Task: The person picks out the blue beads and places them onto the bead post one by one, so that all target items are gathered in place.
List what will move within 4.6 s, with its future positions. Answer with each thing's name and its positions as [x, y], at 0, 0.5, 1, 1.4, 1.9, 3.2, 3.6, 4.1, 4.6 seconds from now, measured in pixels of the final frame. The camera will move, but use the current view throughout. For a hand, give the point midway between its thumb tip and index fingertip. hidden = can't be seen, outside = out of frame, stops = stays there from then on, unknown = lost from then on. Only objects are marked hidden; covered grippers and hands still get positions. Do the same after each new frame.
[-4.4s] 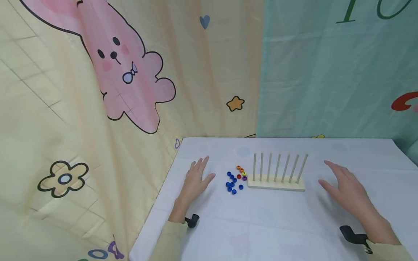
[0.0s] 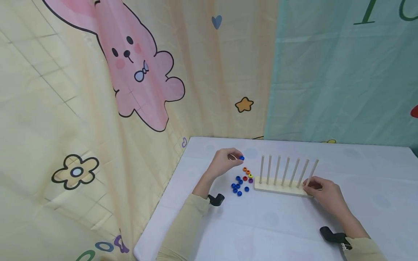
blue bead: [242, 158] [249, 154] [255, 152] [258, 152] [262, 154] [264, 156] [264, 158] [264, 160] [264, 163]
left hand: [243, 159] [249, 155] [255, 154] [259, 154] [263, 156] [265, 158] [265, 159] [264, 161] [264, 164]

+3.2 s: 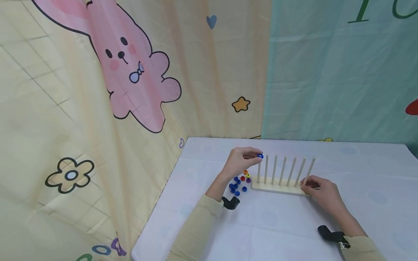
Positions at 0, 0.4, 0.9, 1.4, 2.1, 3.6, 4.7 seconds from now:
blue bead: [261, 156] [261, 157] [261, 159] [261, 163] [260, 167] [259, 176] [259, 181]
left hand: [262, 158] [261, 159] [261, 160] [261, 163] [261, 168] [259, 177] [259, 181]

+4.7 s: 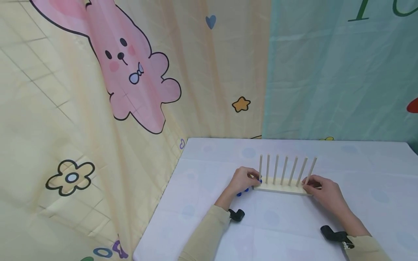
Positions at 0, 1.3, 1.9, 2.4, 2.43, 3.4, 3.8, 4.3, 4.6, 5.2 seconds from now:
blue bead: hidden hidden [237, 178] [237, 178] [237, 178] [236, 174] [236, 170] [237, 167] [237, 165] [240, 161]
left hand: [260, 181] [249, 172] [238, 174] [238, 179] [238, 179] [236, 175] [236, 171] [237, 168] [238, 166] [240, 161]

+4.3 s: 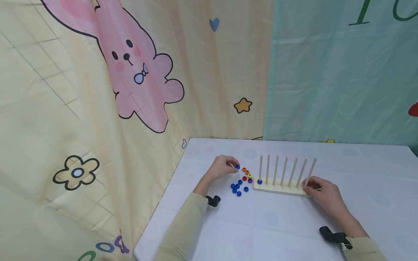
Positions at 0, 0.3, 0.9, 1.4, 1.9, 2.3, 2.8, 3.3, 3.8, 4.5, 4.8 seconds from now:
blue bead: [238, 167] [238, 165] [240, 161] [244, 157] [251, 155] [258, 154] [260, 155] [261, 155] [262, 159] [261, 163] [261, 165]
left hand: [238, 168] [239, 166] [241, 161] [244, 158] [253, 156] [258, 156] [261, 156] [262, 156] [263, 160] [262, 164] [262, 165]

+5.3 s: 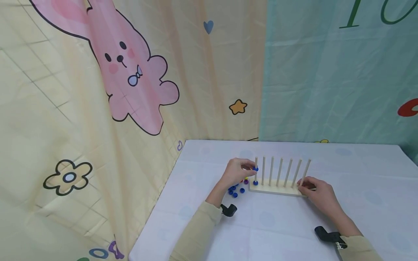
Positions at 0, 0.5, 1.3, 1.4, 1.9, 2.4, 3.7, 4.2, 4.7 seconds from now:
blue bead: [256, 169] [256, 172] [256, 177] stops
left hand: [256, 170] [256, 173] [256, 179] [256, 180] [256, 181] [254, 178] [238, 182] [238, 184] [236, 179]

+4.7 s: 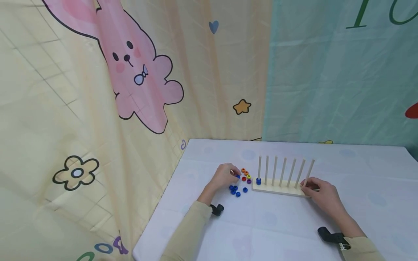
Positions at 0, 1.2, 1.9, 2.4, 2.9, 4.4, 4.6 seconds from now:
blue bead: [238, 176] [242, 165] [246, 158] [252, 155] [258, 154] [260, 158] [261, 159]
left hand: [239, 178] [244, 167] [248, 159] [254, 156] [259, 155] [263, 159] [262, 159]

